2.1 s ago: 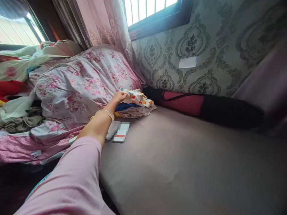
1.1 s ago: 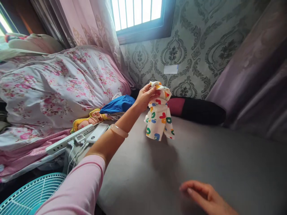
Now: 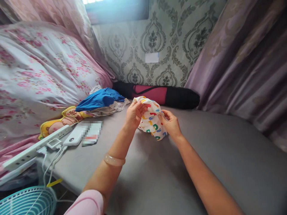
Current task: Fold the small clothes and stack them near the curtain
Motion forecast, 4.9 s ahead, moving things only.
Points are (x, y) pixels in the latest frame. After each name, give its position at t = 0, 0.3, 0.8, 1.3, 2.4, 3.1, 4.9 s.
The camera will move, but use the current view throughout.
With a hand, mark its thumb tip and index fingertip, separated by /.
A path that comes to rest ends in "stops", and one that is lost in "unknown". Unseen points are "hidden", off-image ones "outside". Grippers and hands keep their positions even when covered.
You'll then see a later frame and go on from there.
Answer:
small white shirt with colorful print: (152, 119) (152, 122) (164, 132) (171, 144) (170, 137) (181, 115) (183, 115)
left hand: (143, 100)/(142, 99) (141, 104)/(139, 108) (141, 104)/(136, 116) (152, 127)/(155, 118) (152, 104)/(151, 104) (165, 65)/(161, 69) (179, 66)/(174, 68)
right hand: (159, 115)/(159, 112) (162, 112)/(160, 113) (178, 116)/(177, 119) (190, 126)/(187, 129) (190, 131)/(186, 125) (227, 76)/(216, 80) (253, 70)/(236, 79)

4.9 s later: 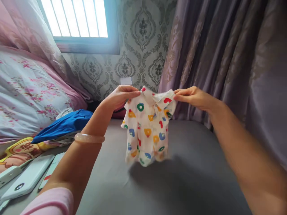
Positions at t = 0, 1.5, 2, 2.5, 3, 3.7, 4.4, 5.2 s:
small white shirt with colorful print: (148, 125) (169, 144) (149, 190) (150, 188) (147, 175) stops
right hand: (175, 95)/(172, 98) (205, 80)/(197, 78) (159, 133)/(161, 136) (158, 139)/(158, 140) (157, 134)/(157, 135) (155, 132)/(155, 132) (168, 133)/(166, 135) (165, 138)/(166, 138)

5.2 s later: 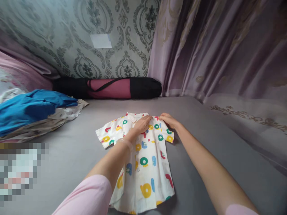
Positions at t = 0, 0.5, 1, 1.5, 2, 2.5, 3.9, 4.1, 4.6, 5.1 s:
small white shirt with colorful print: (140, 156) (140, 156) (141, 157) (141, 157) (142, 154) (142, 155) (139, 156) (138, 155) (133, 153) (134, 154)
left hand: (148, 121)/(153, 118) (150, 121)/(152, 118) (151, 122)/(152, 118) (151, 123)/(153, 119) (146, 122)/(148, 117) (102, 128)/(99, 129) (98, 123)/(97, 123) (98, 123)/(93, 123) (84, 179)/(83, 174) (87, 192)/(89, 180)
right hand: (158, 119)/(159, 119) (169, 125)/(171, 124) (170, 120)/(169, 120) (175, 124)/(175, 124) (156, 127)/(155, 121) (128, 120)/(125, 119) (116, 124)/(120, 117) (118, 122)/(122, 114) (170, 159)/(170, 161) (176, 189)/(170, 170)

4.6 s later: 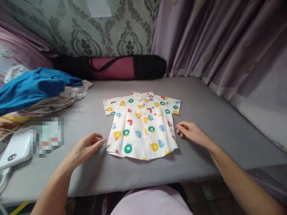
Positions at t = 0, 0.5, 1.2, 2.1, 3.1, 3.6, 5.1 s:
left hand: (106, 140)/(103, 139) (110, 148)/(109, 142) (108, 150)/(112, 143) (140, 116)/(138, 108) (129, 135)/(130, 130) (141, 168)/(146, 153) (133, 119)/(133, 122)
right hand: (176, 126)/(175, 129) (180, 147)/(175, 135) (185, 144)/(174, 137) (151, 108)/(152, 101) (157, 138)/(151, 133) (153, 174)/(146, 156) (165, 125)/(161, 130)

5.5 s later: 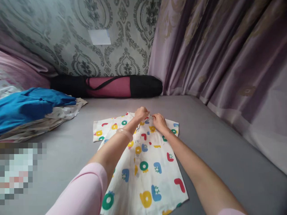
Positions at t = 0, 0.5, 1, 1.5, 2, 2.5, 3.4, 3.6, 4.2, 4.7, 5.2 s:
small white shirt with colorful print: (139, 156) (139, 156) (139, 158) (137, 157) (137, 155) (137, 155) (134, 158) (134, 158) (134, 158) (132, 157) (129, 155)
left hand: (149, 112)/(148, 113) (148, 111)/(147, 114) (147, 112)/(147, 114) (126, 113)/(128, 113) (127, 146)/(128, 132) (111, 212)/(128, 196) outside outside (144, 175)/(147, 176) (177, 127)/(174, 126) (174, 125)/(173, 124)
right hand: (155, 117)/(152, 117) (155, 118)/(152, 117) (153, 120)/(149, 115) (153, 120)/(149, 115) (152, 121)/(150, 116) (147, 180)/(144, 160) (146, 201)/(145, 207) outside/(135, 212) (181, 178)/(176, 171) (180, 178)/(181, 181) (178, 178)/(179, 183)

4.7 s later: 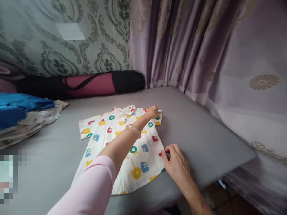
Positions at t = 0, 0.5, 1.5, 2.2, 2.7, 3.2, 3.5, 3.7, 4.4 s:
small white shirt with colorful print: (123, 145) (120, 145) (122, 147) (121, 146) (117, 145) stops
left hand: (160, 114)/(158, 113) (158, 112)/(158, 112) (129, 110)/(126, 110) (134, 114)/(134, 108) (140, 167)/(147, 158) (139, 178)/(153, 169) (140, 179)/(154, 171) (142, 181)/(155, 172) (147, 194)/(154, 168)
right hand: (164, 151)/(165, 154) (163, 152)/(164, 156) (152, 168)/(143, 165) (148, 176)/(144, 180) (143, 127)/(138, 124) (135, 116)/(137, 110) (134, 114)/(138, 108) (132, 112)/(134, 106) (122, 115)/(126, 109)

